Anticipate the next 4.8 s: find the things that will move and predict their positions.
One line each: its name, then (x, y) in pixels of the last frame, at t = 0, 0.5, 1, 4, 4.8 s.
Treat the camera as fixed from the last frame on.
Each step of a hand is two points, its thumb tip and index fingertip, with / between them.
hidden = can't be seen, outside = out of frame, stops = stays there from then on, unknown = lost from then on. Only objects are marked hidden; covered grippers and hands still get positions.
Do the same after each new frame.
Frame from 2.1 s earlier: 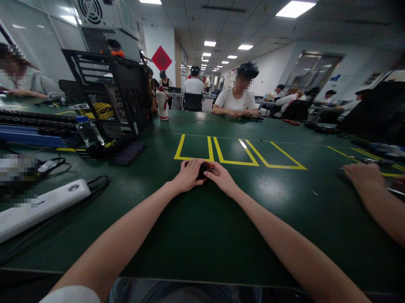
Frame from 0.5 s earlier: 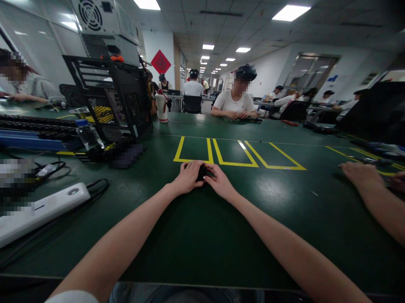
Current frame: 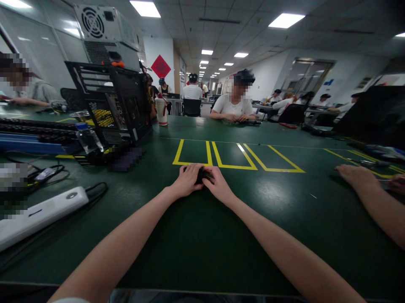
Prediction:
right hand: (205, 179)/(203, 170) (209, 178)/(204, 171) (209, 183)/(208, 173) (276, 216)/(274, 211) (208, 171)/(207, 169)

